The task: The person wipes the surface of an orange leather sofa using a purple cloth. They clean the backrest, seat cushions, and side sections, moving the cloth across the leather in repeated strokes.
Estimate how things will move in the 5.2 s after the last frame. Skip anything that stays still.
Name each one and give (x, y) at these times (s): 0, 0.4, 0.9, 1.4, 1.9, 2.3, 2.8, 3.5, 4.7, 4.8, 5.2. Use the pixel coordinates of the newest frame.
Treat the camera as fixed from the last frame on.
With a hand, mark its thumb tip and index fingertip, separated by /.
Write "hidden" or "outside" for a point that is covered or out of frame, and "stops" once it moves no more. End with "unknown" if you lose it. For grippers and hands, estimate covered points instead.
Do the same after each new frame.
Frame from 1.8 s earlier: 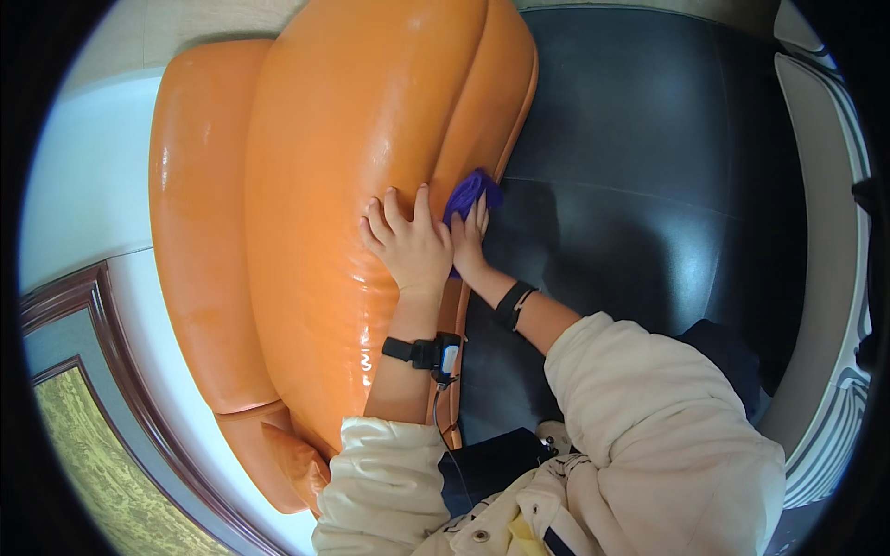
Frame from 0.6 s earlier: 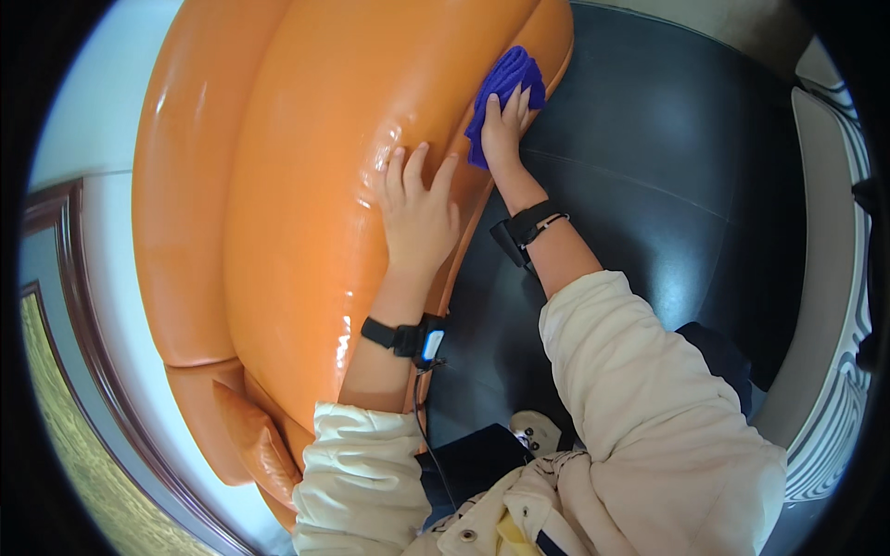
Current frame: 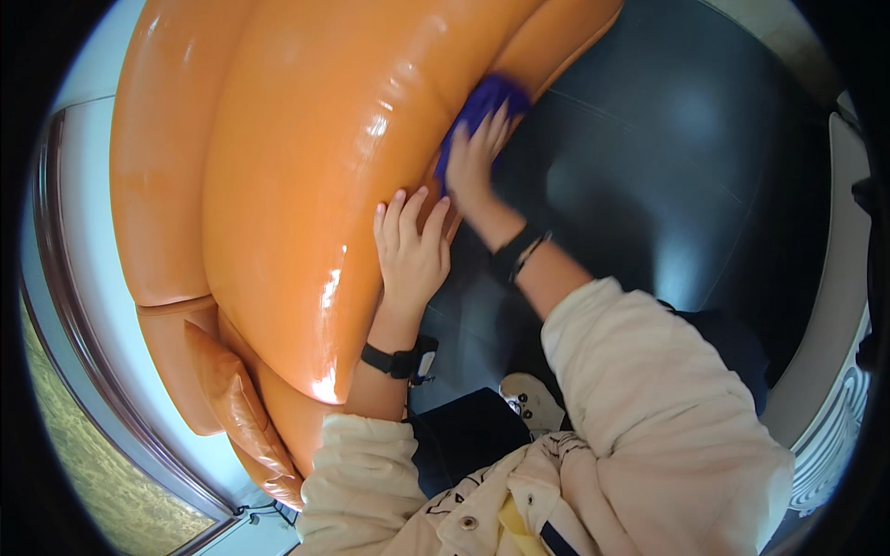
purple cloth: (483, 118) (485, 172) (509, 143) (418, 276) (449, 237) (480, 201) (457, 262) (410, 306) (432, 256) (440, 239) (426, 319)
left hand: (434, 231)/(442, 199) (436, 246)/(433, 211) (428, 265)/(421, 233) (356, 302)/(360, 278) (414, 321)/(417, 293) (432, 294)/(432, 262) (427, 320)/(426, 294) (395, 364)/(376, 350) (401, 358)/(398, 344) (397, 356)/(390, 344) (390, 360)/(381, 351)
right hand: (455, 127)/(485, 104) (480, 164)/(499, 159) (504, 130)/(520, 112) (400, 321)/(404, 286) (428, 255)/(455, 235) (476, 195)/(489, 172) (441, 280)/(438, 267) (398, 297)/(412, 280) (420, 248)/(419, 231) (427, 231)/(429, 211) (420, 328)/(411, 313)

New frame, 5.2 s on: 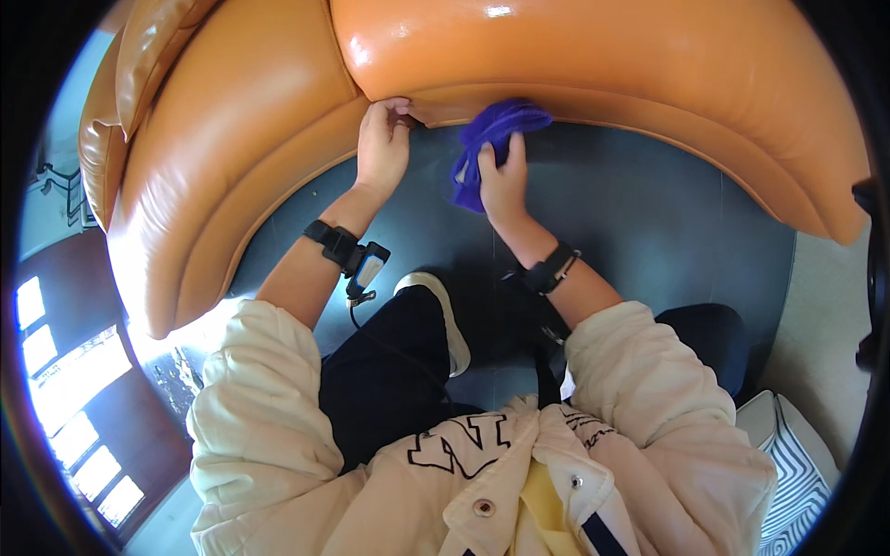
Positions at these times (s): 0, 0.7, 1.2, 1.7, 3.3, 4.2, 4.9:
purple cloth: (495, 146) (432, 112) (585, 121) (441, 133) (246, 43) (247, 64) (246, 58)
left hand: (400, 125)/(405, 106) (373, 131)/(368, 120) (421, 156)/(431, 141) (433, 154)/(444, 142) (204, 133)/(210, 115) (233, 73)/(208, 62) (253, 84)/(241, 68)
right hand: (480, 144)/(488, 122) (425, 125)/(398, 118) (592, 136)/(565, 126) (435, 130)/(413, 125) (255, 11)/(244, 7) (281, 54)/(262, 18) (281, 68)/(282, 34)

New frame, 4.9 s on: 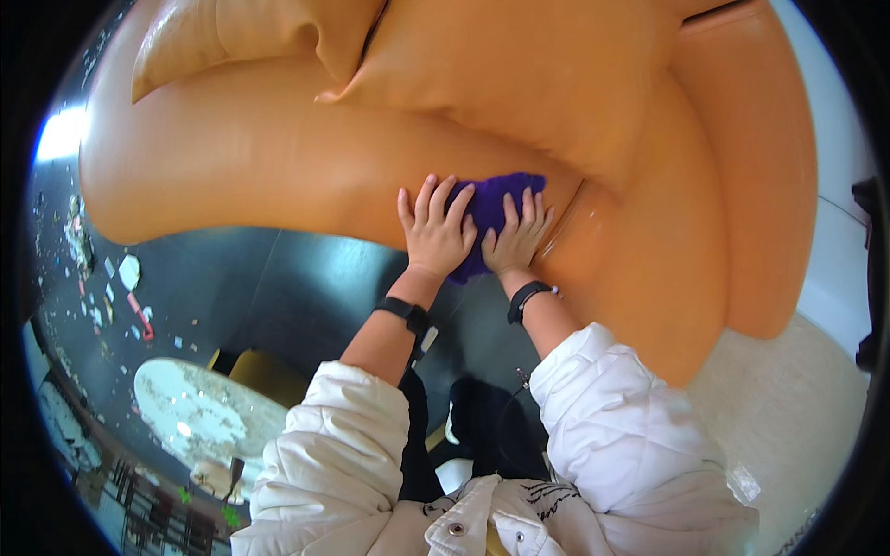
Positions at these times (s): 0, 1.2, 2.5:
orange leather pillow: (512, 75) (543, 4) hidden
orange leather pillow: (250, 35) outside hidden
left hand: (467, 216)/(469, 188) (336, 44)/(317, 77) unknown
right hand: (488, 224)/(506, 193) (504, 122)/(489, 128) unknown

